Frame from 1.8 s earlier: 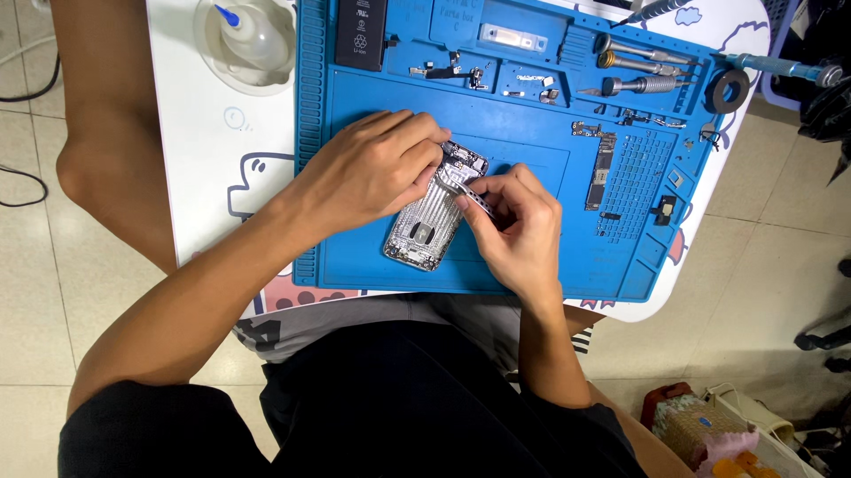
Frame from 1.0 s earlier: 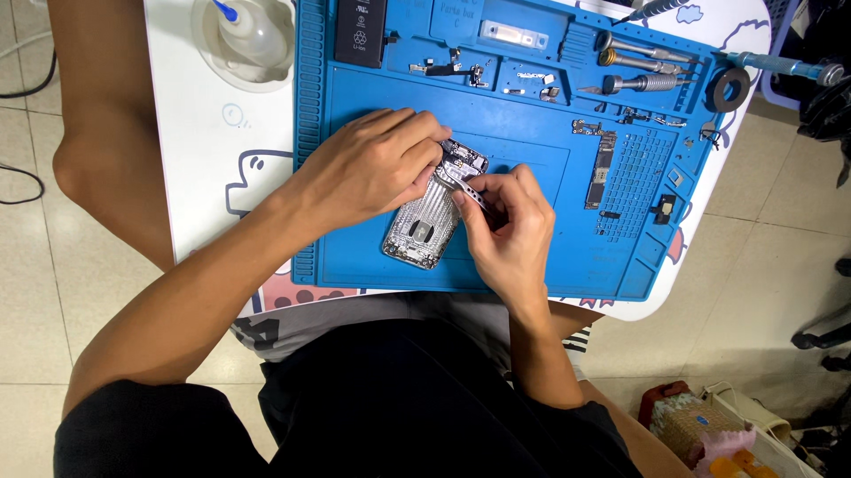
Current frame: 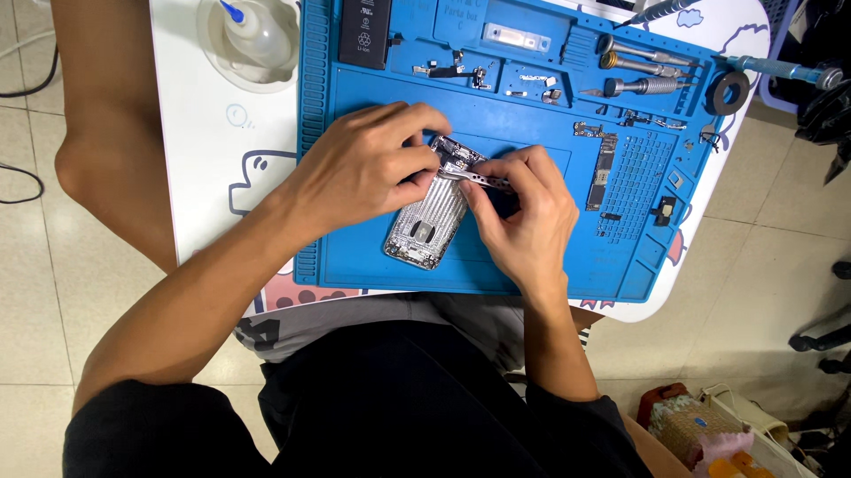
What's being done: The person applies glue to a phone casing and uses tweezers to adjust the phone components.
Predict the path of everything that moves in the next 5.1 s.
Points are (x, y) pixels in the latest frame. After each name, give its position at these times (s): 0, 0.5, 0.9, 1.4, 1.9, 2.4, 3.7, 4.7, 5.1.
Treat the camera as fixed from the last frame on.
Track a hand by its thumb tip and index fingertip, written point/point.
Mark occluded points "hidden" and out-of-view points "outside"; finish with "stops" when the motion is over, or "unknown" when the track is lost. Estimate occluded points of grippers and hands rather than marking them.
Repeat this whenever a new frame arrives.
curved metal tweezers: (480, 179) (481, 182) (539, 178) stops
glue bottle with blue nozzle: (259, 36) (259, 36) (259, 36) (259, 36) (354, 61) (506, 224) (471, 229) stops
left hand: (426, 161)/(421, 171) (431, 156)/(422, 164) (433, 155)/(425, 158) (418, 165)/(403, 166) (417, 159)/(413, 146) (433, 152)/(431, 154) (432, 151)/(425, 154) (434, 154)/(420, 155) (434, 157)/(419, 158)
right hand: (465, 175)/(478, 176) (471, 181)/(479, 181) (523, 171)/(552, 160) (296, 71)/(300, 25) (322, 100)/(353, 31) (490, 235)/(520, 200) (451, 220)/(482, 210) (438, 224)/(474, 215) (442, 222)/(477, 210)

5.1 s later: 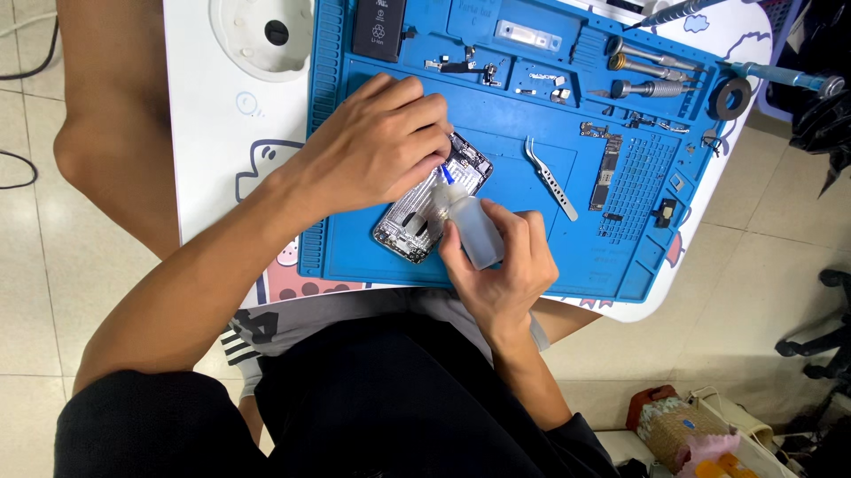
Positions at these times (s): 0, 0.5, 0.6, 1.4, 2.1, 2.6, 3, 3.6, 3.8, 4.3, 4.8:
silver phone casing: (431, 198) (433, 199) (433, 199) (427, 205) (427, 204) (429, 197) (429, 197) (459, 174) (460, 173) (455, 171) (453, 173)
glue bottle with blue nozzle: (473, 227) (532, 222) (539, 220) (259, 4) (260, 14) stops
left hand: (444, 152)/(429, 152) (441, 146)/(426, 146) (440, 144)/(426, 146) (417, 145)/(424, 147) (410, 146)/(413, 145) (438, 147)/(374, 149) (423, 116)/(436, 120) (426, 258)/(470, 125) (425, 225)/(456, 140) (416, 211)/(445, 147) (418, 208)/(443, 149)
right hand: (450, 217)/(486, 206) (528, 238)/(564, 198) (532, 236)/(569, 192) (282, 35)/outside (293, 37)/(352, 14) (482, 152)/(488, 143) (484, 154)/(493, 157) (526, 163)/(532, 165) (525, 164)/(530, 169) (513, 170)/(519, 172) (508, 170)/(511, 176)

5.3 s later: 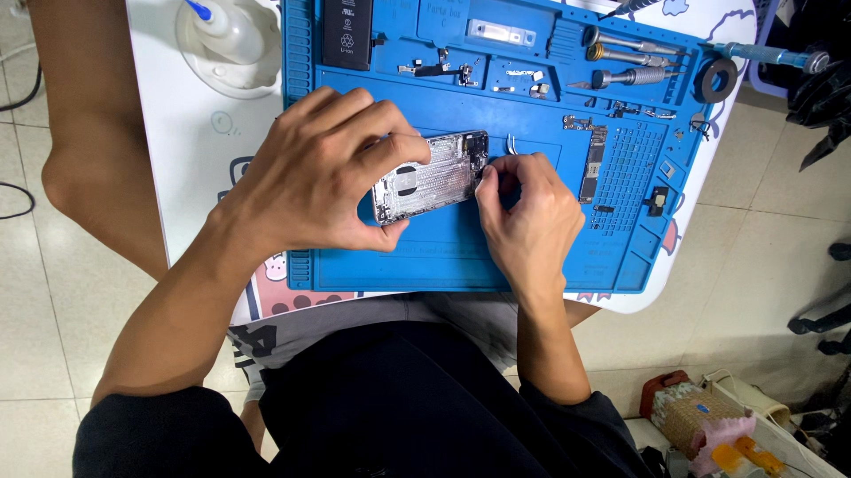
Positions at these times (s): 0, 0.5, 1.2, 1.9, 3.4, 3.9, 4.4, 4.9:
silver phone casing: (429, 177) (423, 174) (433, 173) (436, 172) (435, 194) (437, 200) (436, 201) (424, 215)
curved metal tweezers: (512, 145) (512, 145) (512, 145) (512, 145) (512, 145) (512, 145) (512, 145) (522, 160)
left hand: (399, 209)/(414, 152) (396, 206)/(408, 148) (410, 207)/(410, 148) (408, 206)/(412, 146) (433, 230)/(416, 188) (437, 224)/(417, 197) (428, 218)/(409, 200) (425, 203)/(421, 176)
right hand: (493, 171)/(495, 175) (492, 174)/(489, 179) (514, 172)/(511, 176) (518, 176)/(517, 177) (475, 164)/(473, 172) (473, 163)/(473, 173) (475, 160)/(475, 174) (450, 168)/(459, 170)

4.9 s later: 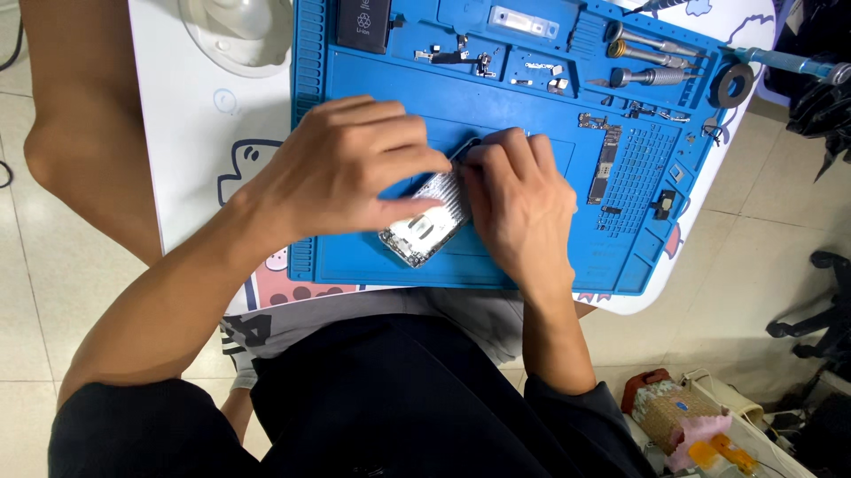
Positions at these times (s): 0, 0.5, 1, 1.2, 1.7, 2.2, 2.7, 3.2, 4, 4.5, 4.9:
curved metal tweezers: (544, 158) (553, 172) (534, 189) (498, 197) (470, 200) (469, 180) (465, 169) (465, 169) (468, 173) (472, 180) (472, 179)
left hand: (438, 197)/(436, 168) (425, 169)/(422, 164) (424, 161)/(411, 162) (425, 163)/(414, 160) (422, 157)/(414, 159) (419, 154)/(413, 157) (418, 154)/(411, 160) (418, 158)/(407, 164) (415, 152)/(399, 165) (409, 154)/(402, 161) (409, 147)/(406, 158)
right hand: (464, 161)/(473, 164) (521, 163)/(534, 149) (520, 188)/(529, 189) (492, 198)/(494, 203) (480, 202)/(478, 201) (467, 180)/(478, 168) (470, 168)/(472, 161) (468, 170)/(471, 165) (466, 176)/(469, 173) (468, 181)/(473, 179) (467, 181)/(474, 180)

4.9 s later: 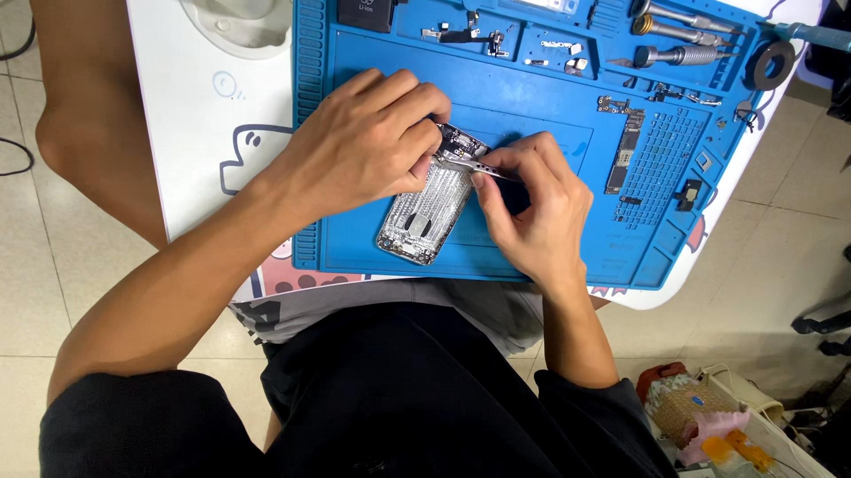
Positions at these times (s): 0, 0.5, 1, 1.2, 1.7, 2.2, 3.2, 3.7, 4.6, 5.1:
curved metal tweezers: (480, 167) (481, 167) (479, 167) (481, 168) (479, 166) (503, 168) (490, 163) stops
left hand: (418, 132)/(414, 143) (418, 137)/(415, 143) (420, 134)/(415, 142) (423, 132)/(416, 142) (419, 132)/(416, 142) (421, 132)/(414, 146) (430, 144)/(423, 146) (427, 162)/(415, 158) (425, 174)/(413, 161) (425, 175)/(411, 160)
right hand: (478, 169)/(486, 168) (480, 169)/(486, 168) (479, 170)/(488, 170) (481, 170)/(489, 169) (475, 165)/(486, 164) (497, 167)/(505, 168) (484, 163)/(494, 161) stops

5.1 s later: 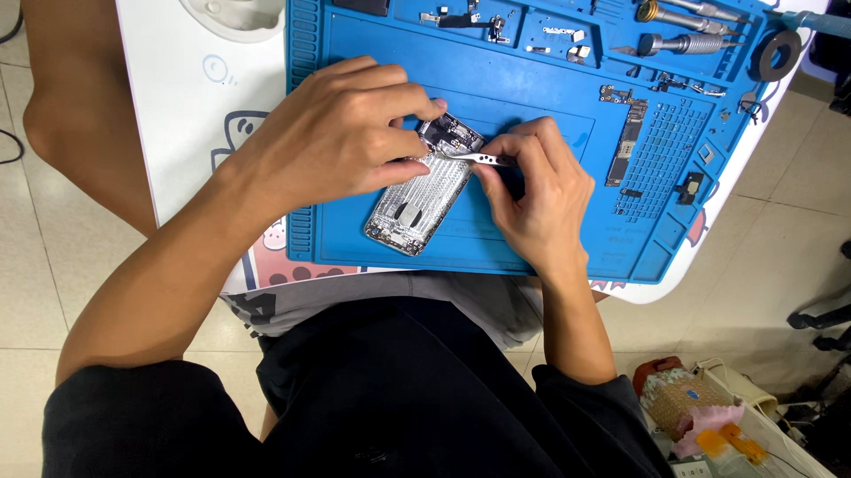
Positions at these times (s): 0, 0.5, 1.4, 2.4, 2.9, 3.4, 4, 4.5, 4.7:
curved metal tweezers: (483, 158) (546, 142) (548, 134) stops
glue bottle with blue nozzle: outside outside outside (488, 216) (475, 211) (457, 216) (436, 219) stops
left hand: (422, 167)/(407, 152) (424, 164)/(422, 143) (415, 153)/(418, 149) (418, 131)/(423, 125) (421, 128)/(422, 117) (421, 141)/(420, 122) (424, 121)/(419, 122) stops
right hand: (477, 153)/(491, 154) (540, 140)/(552, 146) outside (466, 217)/(498, 203) (451, 208)/(487, 198) (429, 210)/(473, 194) (412, 207)/(450, 196) stops

